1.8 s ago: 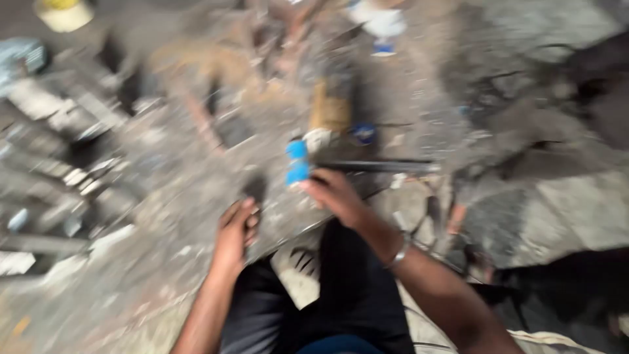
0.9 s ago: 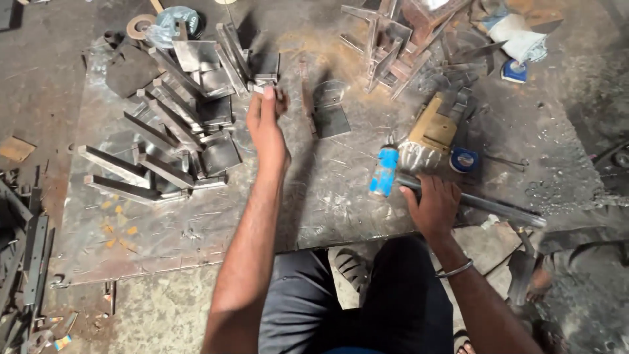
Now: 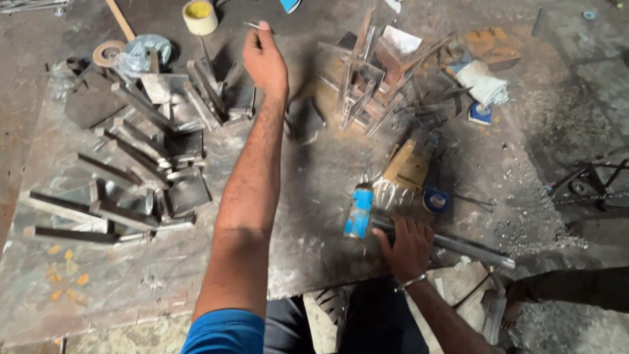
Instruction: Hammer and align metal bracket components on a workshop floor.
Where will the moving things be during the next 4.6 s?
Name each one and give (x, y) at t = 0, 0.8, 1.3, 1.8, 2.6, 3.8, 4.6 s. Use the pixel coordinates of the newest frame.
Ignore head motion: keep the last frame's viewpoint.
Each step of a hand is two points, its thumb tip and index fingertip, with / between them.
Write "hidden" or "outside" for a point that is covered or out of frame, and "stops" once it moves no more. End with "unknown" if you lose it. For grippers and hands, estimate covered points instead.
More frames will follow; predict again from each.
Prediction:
blue-headed sledge hammer: (360, 213) (365, 221) (364, 222) (372, 222) (359, 223) (359, 230) (370, 215)
small flat metal piece: (253, 26) (275, 71) (275, 62) (283, 71) (294, 81) (173, 112) hidden
steel bracket with square plate: (303, 118) (327, 84) (326, 86) (315, 86) (314, 76) (329, 70) (329, 70)
steel bracket with square plate: (228, 98) (228, 98) (228, 98) (228, 98) (228, 98) (236, 150) (327, 246)
left hand: (269, 23)/(276, 41) (268, 67)/(279, 71) (278, 60)/(286, 60) (267, 85)/(270, 92) (298, 78)/(298, 82) (182, 109)/(189, 117) (176, 119)/(183, 125)
right hand: (375, 228)/(393, 216) (380, 237)/(397, 224) (380, 237)/(399, 224) (388, 238)/(407, 226) (377, 237)/(394, 226) (376, 247)/(392, 235) (387, 233)/(404, 221)

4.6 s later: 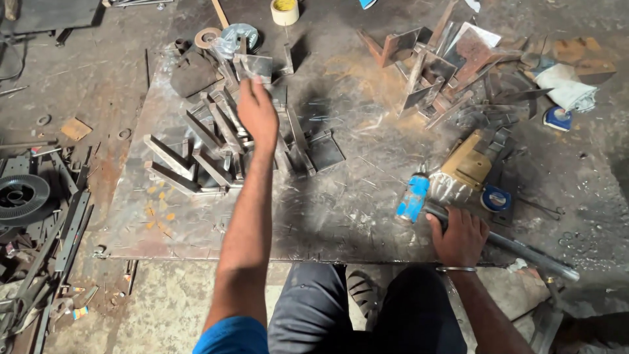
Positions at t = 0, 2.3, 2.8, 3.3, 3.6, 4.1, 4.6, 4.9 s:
blue-headed sledge hammer: (414, 198) (395, 198) (396, 199) (398, 198) (405, 200) (413, 202) stops
small flat metal piece: hidden (293, 198) (298, 197) (305, 194) (320, 196) (353, 200) (320, 169) (356, 135)
steel bracket with square plate: (316, 151) (316, 151) (316, 151) (316, 151) (316, 151) (316, 151) (316, 151) (364, 212)
left hand: (259, 79)/(262, 86) (303, 200)/(298, 200) (308, 198)/(302, 202) (313, 197)/(307, 198) (343, 200)/(340, 195) (358, 202)/(353, 212) (327, 169)/(334, 176) (356, 134)/(363, 143)
right hand: (428, 216)/(447, 208) (410, 215)/(428, 206) (411, 216)/(429, 207) (412, 216)/(429, 206) (418, 219)/(432, 214) (427, 221)/(445, 213) stops

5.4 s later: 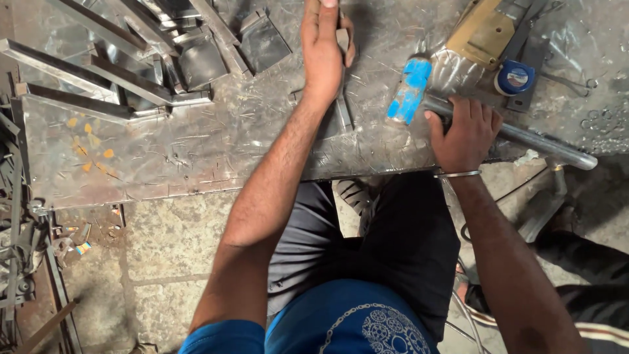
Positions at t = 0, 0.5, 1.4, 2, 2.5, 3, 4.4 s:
blue-headed sledge hammer: (410, 89) (412, 91) (412, 94) (413, 94) (413, 94) (413, 95) (430, 93)
steel bracket with square plate: (332, 103) (332, 89) stops
left hand: outside/(342, 11) (291, 40)/(292, 37) (352, 110)/(347, 110) (353, 109)/(346, 110) (353, 110)/(348, 109) (354, 112)/(352, 106) (364, 113)/(362, 102)
right hand: (425, 113)/(451, 102) (430, 117)/(454, 102) (429, 117)/(454, 103) (430, 118)/(456, 105) (430, 118)/(456, 105) (431, 119)/(456, 105) (446, 150)/(453, 169)

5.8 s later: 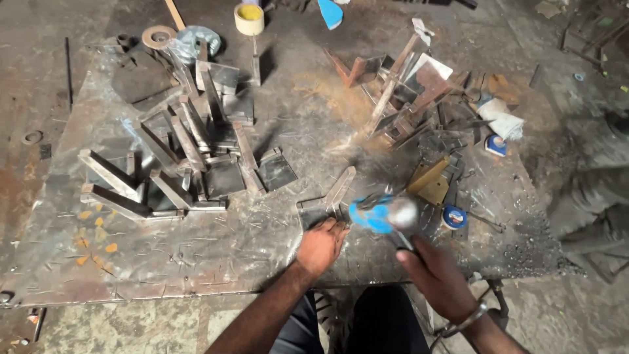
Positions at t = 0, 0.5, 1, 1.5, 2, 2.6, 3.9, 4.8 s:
blue-headed sledge hammer: (381, 213) (375, 224) (415, 231) (397, 214) (390, 216) stops
small flat metal piece: hidden hidden hidden hidden (332, 136) (334, 139) (329, 229) (329, 231)
steel bracket with square plate: (324, 207) (324, 207) (324, 207) (324, 207) (324, 207) (349, 215) stops
left hand: (348, 231)/(344, 224) (346, 233)/(343, 224) (350, 234)/(346, 225) (334, 214)/(330, 215) (338, 144)/(347, 144) (341, 140)/(340, 153) (331, 231)/(325, 232) (332, 232)/(325, 233)
right hand: (403, 253)/(412, 260) (393, 257)/(402, 256) (422, 259)/(421, 269) (414, 239)/(433, 237) (407, 237)/(425, 228) (410, 236)/(428, 230) (411, 236)/(429, 231) (412, 239)/(429, 235)

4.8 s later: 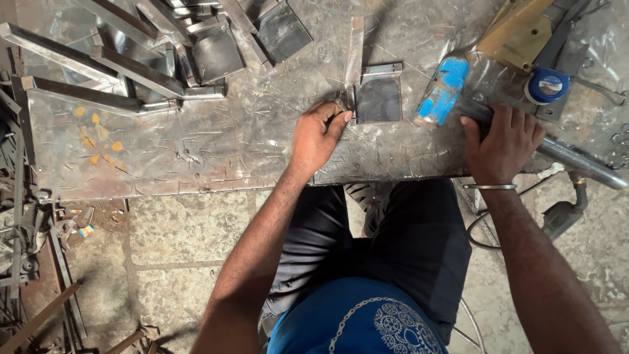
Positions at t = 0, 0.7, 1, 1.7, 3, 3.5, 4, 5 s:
small flat metal piece: (347, 113) (346, 112) (350, 112) hidden (358, 115) (360, 116) stops
left hand: (350, 115)/(343, 116) (350, 115)/(341, 116) (352, 115)/(342, 117) (357, 120)/(350, 118) (362, 119)/(354, 119) (362, 119)/(356, 119) stops
right hand: (464, 121)/(491, 115) (464, 122)/(493, 111) (466, 122)/(496, 111) (468, 127)/(495, 116) (475, 123)/(502, 119) stops

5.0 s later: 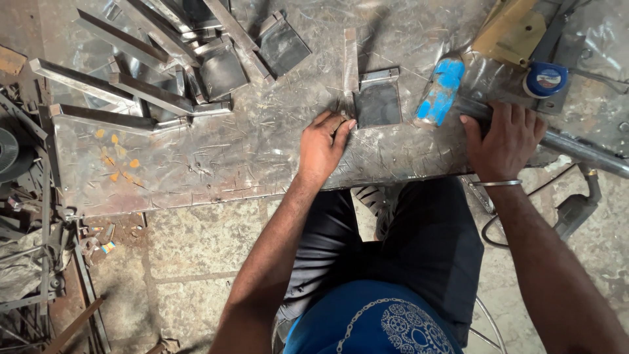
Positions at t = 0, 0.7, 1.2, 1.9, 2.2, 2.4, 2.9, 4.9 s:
blue-headed sledge hammer: (440, 91) (402, 109) (431, 101) (395, 83) (383, 98) (389, 102) (416, 107) (386, 123)
left hand: (352, 123)/(348, 121) (357, 126)/(352, 116) (358, 126)/(354, 117) (359, 126)/(355, 115) (358, 129)/(354, 116) (356, 125)/(352, 114) (355, 123)/(351, 114) (329, 115)/(346, 109)
right hand: (463, 117)/(491, 111) (419, 155)/(435, 160) (412, 160)/(425, 141) (414, 149)/(432, 136) (413, 147)/(431, 134) (410, 151)/(432, 144) (402, 159)/(418, 142) (416, 147)/(431, 126)

